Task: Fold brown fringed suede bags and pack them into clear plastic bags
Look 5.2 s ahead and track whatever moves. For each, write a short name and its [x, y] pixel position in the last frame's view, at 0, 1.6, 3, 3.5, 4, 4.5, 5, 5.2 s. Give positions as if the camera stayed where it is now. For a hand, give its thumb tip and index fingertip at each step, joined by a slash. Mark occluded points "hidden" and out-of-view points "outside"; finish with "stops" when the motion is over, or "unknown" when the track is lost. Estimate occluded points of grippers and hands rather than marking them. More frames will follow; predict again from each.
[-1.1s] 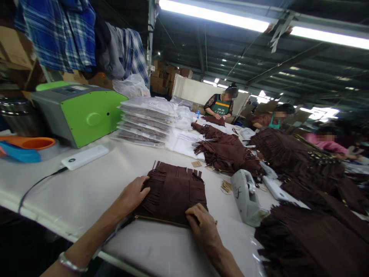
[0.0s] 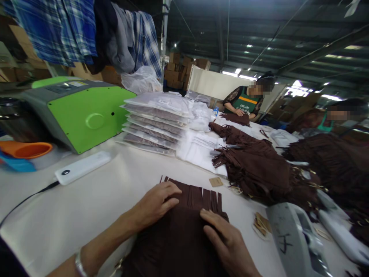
brown fringed suede bag: [182, 232] [188, 242] [189, 269] [187, 258] [190, 247] [189, 253] [186, 258] [188, 259]
left hand: [173, 196]/[178, 193] [165, 224]/[165, 222] [142, 237]/[160, 222] [160, 216]/[168, 204] [201, 250]/[204, 215] [204, 267]/[208, 224] outside/[204, 238] outside/[199, 229]
right hand: [210, 225]/[205, 214] [218, 265]/[208, 257] [153, 244]/[152, 247] [229, 205]/[226, 208] [213, 191]/[216, 189] [231, 220]/[228, 218] [233, 272]/[230, 273] [234, 250]/[229, 245]

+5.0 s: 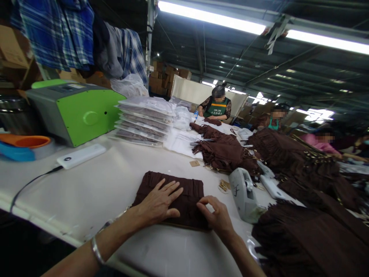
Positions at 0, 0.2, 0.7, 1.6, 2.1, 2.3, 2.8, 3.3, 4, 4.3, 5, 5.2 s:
brown fringed suede bag: [172, 200] [174, 201] [173, 200] [175, 204] [174, 204] [173, 201] [172, 207] stops
plastic-wrapped wrist strap: hidden hidden hidden hidden hidden hidden [80, 263] [82, 257] outside outside [151, 257] [148, 256]
left hand: [179, 214]/[184, 189] [177, 209]/[180, 185] [176, 213]/[178, 188] [166, 195]/[168, 180] [161, 219]/[166, 189] [170, 212]/[170, 186] [128, 198]/[130, 197] [91, 257]/[80, 258] outside/[117, 269] [134, 269]/[140, 260] [139, 265]/outside [137, 238]/[137, 240]
right hand: [200, 201]/[200, 204] [201, 191]/[199, 191] [197, 192]/[195, 195] [186, 194]/[189, 181] [182, 207]/[188, 186] [178, 213]/[185, 189] [150, 216]/[160, 188] [148, 216]/[151, 195] [125, 249]/[126, 249] [148, 230]/[141, 238] [167, 262]/[158, 264] [158, 275]/[158, 271]

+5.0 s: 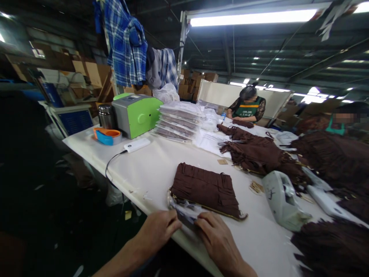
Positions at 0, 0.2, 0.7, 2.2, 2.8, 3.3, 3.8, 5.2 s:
plastic-wrapped wrist strap: [189, 219] [186, 216] [190, 219] [182, 219] [175, 220] [175, 220] [182, 223] [191, 201]
left hand: [180, 221]/[174, 229] [178, 204]/[177, 205] [183, 202]/[183, 204] [171, 197]/[175, 196] [176, 196]/[178, 195] [178, 198]/[180, 193] [176, 223]/[181, 214] [163, 190]/[167, 188]
right hand: [200, 227]/[194, 225] [195, 233]/[194, 230] [193, 208]/[190, 207] [178, 196]/[180, 197] [179, 187]/[181, 190] [179, 193]/[181, 195] [199, 215]/[197, 211] [208, 209]/[208, 205]

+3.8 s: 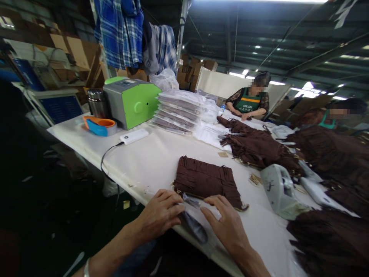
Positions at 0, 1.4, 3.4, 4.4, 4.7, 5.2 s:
brown fringed suede bag: [207, 181] [207, 181] [209, 170] [211, 177] [209, 182] [210, 183]
plastic-wrapped wrist strap: [191, 222] [202, 198] [210, 183] [194, 208] stops
brown paper hang tag: hidden hidden hidden [163, 181] [163, 169] [182, 168]
left hand: [182, 218]/[186, 209] [165, 184]/[169, 183] [198, 178]/[201, 177] [170, 170]/[169, 170] [173, 156]/[170, 165] [181, 155]/[183, 153]
right hand: [204, 210]/[202, 206] [212, 203]/[211, 198] [203, 180]/[204, 174] [242, 180]/[239, 180] [239, 191]/[236, 190] [240, 194]/[237, 193]

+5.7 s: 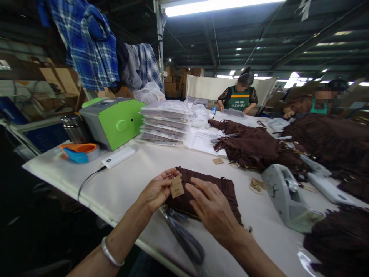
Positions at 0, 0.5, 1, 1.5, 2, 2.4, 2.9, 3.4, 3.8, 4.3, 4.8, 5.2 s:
brown paper hang tag: [177, 187] [179, 175] [182, 178] stops
left hand: [175, 181]/[176, 170] [161, 180]/[162, 172] [179, 209]/[176, 182] [182, 180]/[177, 167] [191, 191]/[185, 173] [189, 192]/[184, 174] [191, 193]/[185, 174] [188, 191]/[183, 172] [189, 182]/[184, 169] [193, 189]/[188, 172] [193, 187]/[188, 172] [194, 191]/[191, 173]
right hand: [195, 199]/[186, 187] [182, 168]/[181, 169] [223, 164]/[220, 160] [224, 204]/[229, 184] [226, 216]/[225, 215] [225, 214]/[224, 213] [229, 206]/[224, 209] [221, 200]/[216, 197] [235, 173]/[234, 167] [220, 198]/[212, 190] [227, 186]/[223, 188] [223, 191]/[219, 195]

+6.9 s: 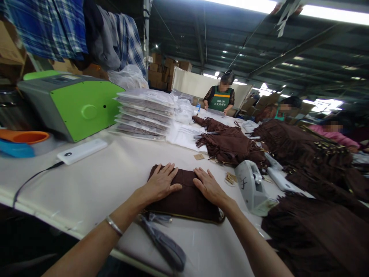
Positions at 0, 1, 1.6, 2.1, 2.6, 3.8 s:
plastic-wrapped wrist strap: [164, 243] [164, 243] [169, 223] [182, 230] [176, 226] [173, 225]
left hand: [181, 186]/[178, 169] [144, 224]/[152, 200] [181, 230]/[189, 225] [182, 229]/[181, 237] [166, 224]/[173, 219] [175, 219]/[176, 212]
right hand: [194, 179]/[193, 170] [209, 214]/[210, 191] [209, 270]/[214, 236] [197, 259]/[194, 242] [192, 229]/[188, 231] [189, 233]/[190, 218]

